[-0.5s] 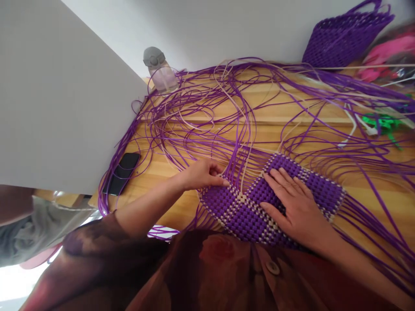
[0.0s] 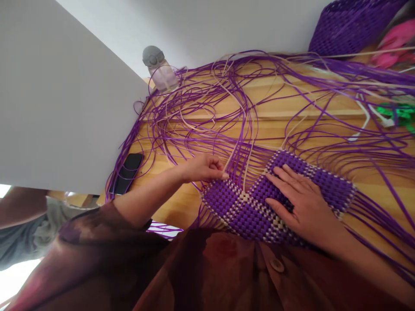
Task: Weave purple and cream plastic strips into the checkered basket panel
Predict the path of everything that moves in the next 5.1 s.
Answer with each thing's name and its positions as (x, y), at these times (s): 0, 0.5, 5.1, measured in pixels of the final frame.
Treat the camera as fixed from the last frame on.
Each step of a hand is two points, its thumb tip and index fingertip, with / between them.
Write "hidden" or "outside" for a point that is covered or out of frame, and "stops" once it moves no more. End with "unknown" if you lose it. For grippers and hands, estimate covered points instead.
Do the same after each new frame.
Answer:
purple and cream checkered woven panel: (272, 206) (274, 207) (264, 197)
left hand: (232, 178)/(221, 175) (208, 191)/(215, 189) (201, 166)/(207, 161)
right hand: (270, 199)/(267, 175) (272, 198)/(268, 177) (270, 201)/(258, 192)

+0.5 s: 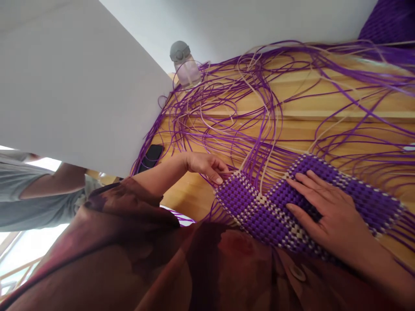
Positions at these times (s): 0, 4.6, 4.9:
purple and cream checkered woven panel: (295, 214) (284, 202) (294, 206)
left hand: (224, 187)/(230, 187) (218, 163)/(224, 158) (218, 188)/(223, 166)
right hand: (291, 205)/(289, 182) (290, 207)/(277, 196) (264, 226)/(246, 205)

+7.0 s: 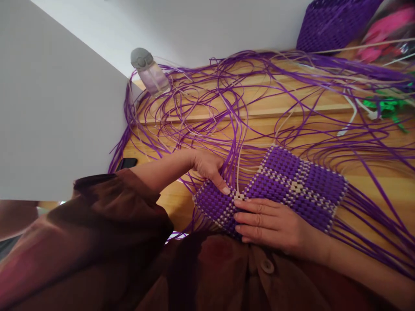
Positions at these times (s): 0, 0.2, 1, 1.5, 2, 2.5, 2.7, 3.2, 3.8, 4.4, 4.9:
purple and cream checkered woven panel: (269, 197) (268, 196) (266, 195) (261, 195) (254, 197) (251, 200) (251, 199) (258, 200) (255, 198) (257, 197) (262, 198)
cream plastic strip: (239, 159) (239, 159) (239, 159) (239, 159) (251, 159) (276, 165) (277, 164) (284, 169) (278, 159) (279, 160) (284, 157)
bunch of purple plastic strips: (232, 155) (238, 155) (244, 155) (239, 153) (238, 157) (240, 159) (240, 158) (245, 158) (240, 157) (236, 156) (230, 161)
left hand: (227, 192)/(220, 187) (230, 194)/(236, 193) (237, 198)/(236, 192) (234, 202)/(236, 194) (232, 205)/(231, 197) (232, 206)/(231, 199) (233, 203)/(229, 198) (233, 201)/(226, 194) (237, 204)/(235, 198) (236, 192)/(230, 188) (226, 189)/(227, 181)
right hand: (249, 239)/(240, 233) (244, 229)/(235, 223) (247, 230)/(242, 224) (255, 193)/(244, 184) (248, 192)/(241, 189) (239, 188)/(245, 194) (237, 190)/(245, 197) (241, 192)/(246, 198) (238, 192)/(241, 191) stops

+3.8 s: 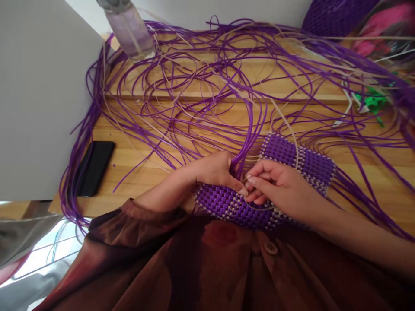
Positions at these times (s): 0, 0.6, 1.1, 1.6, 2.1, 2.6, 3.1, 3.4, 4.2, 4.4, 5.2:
purple and cream checkered woven panel: (265, 186) (267, 185) (271, 186) (271, 185) (273, 185) (274, 185) (273, 188) (275, 191) (277, 187) (277, 184) (269, 183)
cream plastic strip: (295, 145) (299, 146) (308, 143) (311, 144) (314, 145) (322, 145) (319, 147) (318, 153) (326, 147) (326, 147) (305, 150)
bunch of purple plastic strips: (248, 143) (245, 141) (240, 146) (240, 146) (240, 146) (240, 146) (240, 146) (240, 146) (242, 142) (245, 141) (246, 143)
left hand: (246, 193)/(240, 186) (246, 181)/(235, 177) (234, 178)/(233, 168) (226, 180)/(216, 164) (237, 187)/(231, 171) (235, 193)/(225, 171) (240, 211)/(233, 170) (239, 205)/(236, 169) (245, 171)/(237, 166) (250, 175)/(242, 179) (246, 186)/(240, 182)
right hand: (245, 180)/(248, 179) (244, 178)/(247, 179) (245, 178)/(247, 179) (246, 178)/(248, 179) (248, 179)/(249, 179) (251, 181)/(252, 181) (249, 181)/(248, 181) (248, 181)/(247, 180) (258, 180)/(257, 178) (258, 178)/(256, 176) (245, 176)/(247, 175)

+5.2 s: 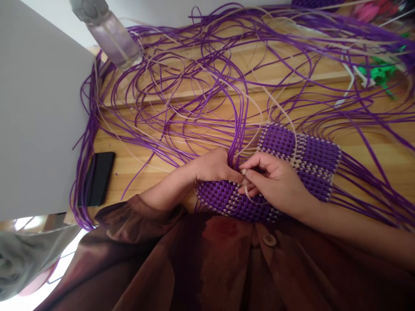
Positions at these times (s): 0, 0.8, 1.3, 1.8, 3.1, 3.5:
purple and cream checkered woven panel: (267, 175) (266, 176) (266, 176) (267, 188) (266, 177) (266, 178)
cream plastic strip: (295, 138) (299, 141) (294, 139) (294, 169) (293, 137) (296, 145)
single purple plastic strip: hidden hidden hidden hidden (244, 158) (255, 163)
left hand: (244, 181)/(238, 177) (247, 186)/(234, 180) (243, 181)/(231, 180) (242, 184)/(238, 180) stops
right hand: (242, 171)/(244, 170) (241, 174)/(237, 176) (245, 174)/(240, 172) (228, 135)/(235, 150) (243, 168)/(247, 172) (250, 174)/(251, 177)

